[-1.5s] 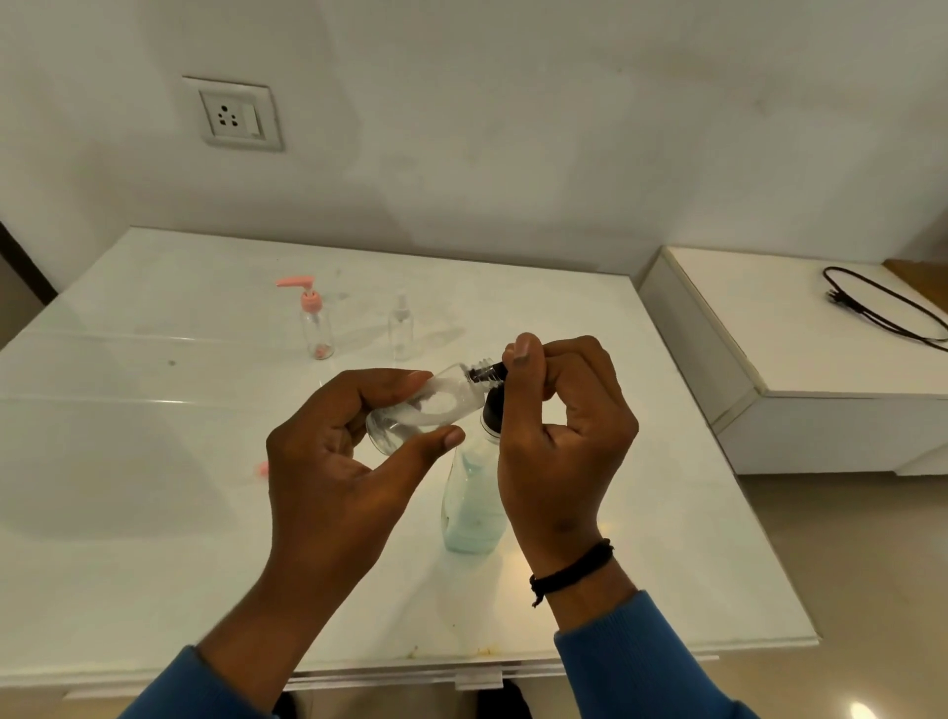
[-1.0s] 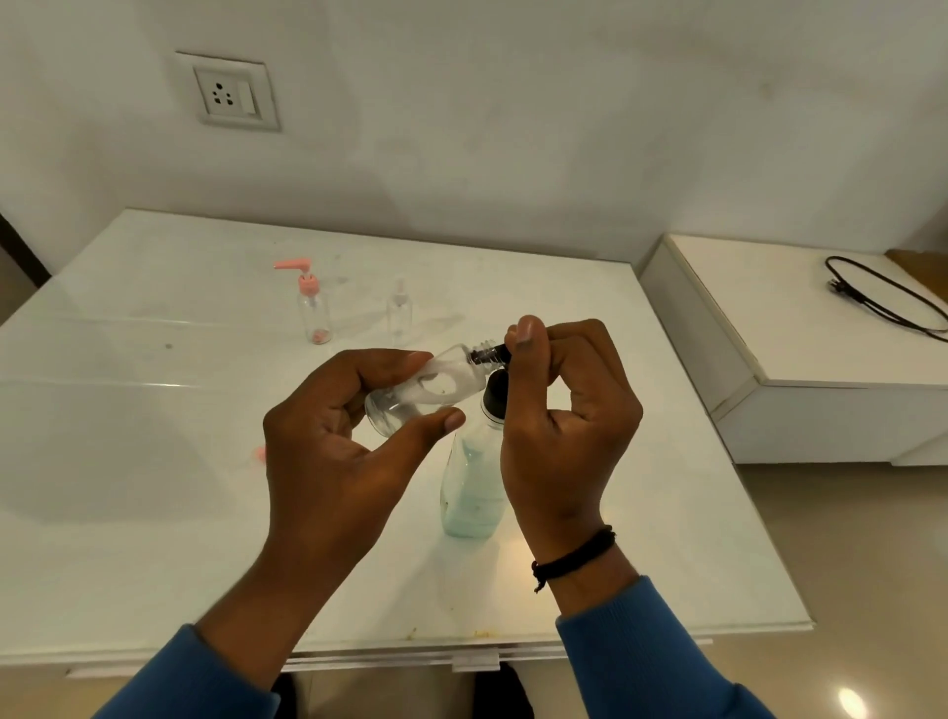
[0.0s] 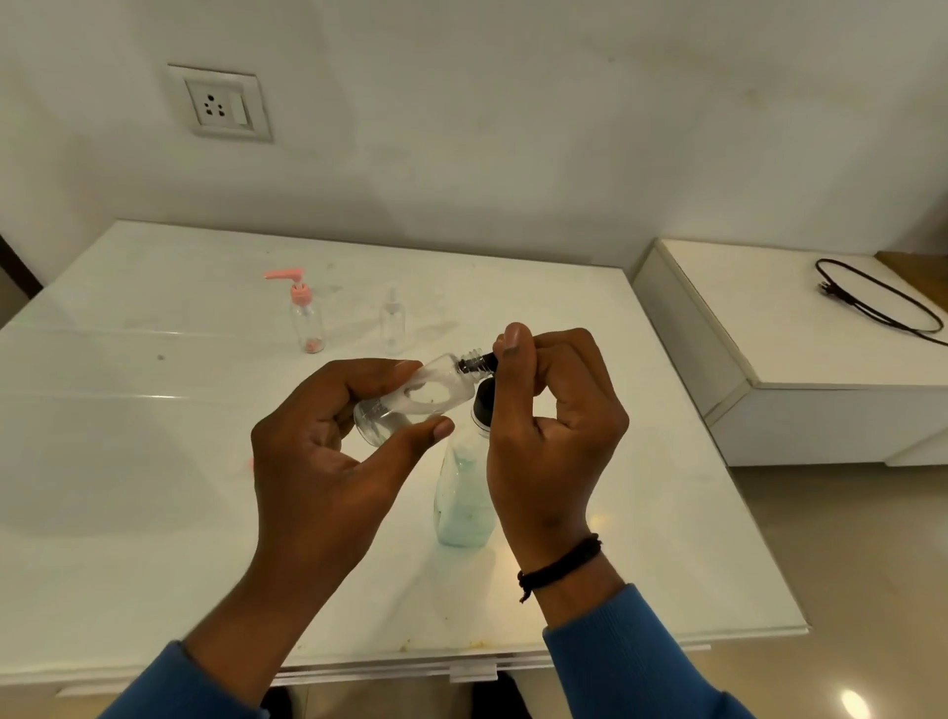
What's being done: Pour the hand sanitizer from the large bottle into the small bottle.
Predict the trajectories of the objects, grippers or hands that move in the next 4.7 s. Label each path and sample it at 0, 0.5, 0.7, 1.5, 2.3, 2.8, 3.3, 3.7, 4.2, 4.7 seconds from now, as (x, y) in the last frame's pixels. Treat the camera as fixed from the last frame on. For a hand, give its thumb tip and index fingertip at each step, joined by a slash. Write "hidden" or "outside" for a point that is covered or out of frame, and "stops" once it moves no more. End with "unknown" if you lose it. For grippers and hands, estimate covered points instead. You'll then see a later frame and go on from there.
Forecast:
small clear open bottle: (415, 399) (415, 399) (416, 398) (416, 396) (418, 386) stops
left hand: (448, 422)/(410, 368) (445, 422)/(407, 368) (448, 422)/(410, 368) (447, 423)/(408, 368) (447, 412)/(413, 355) (441, 404)/(411, 345) (442, 410)/(409, 352) stops

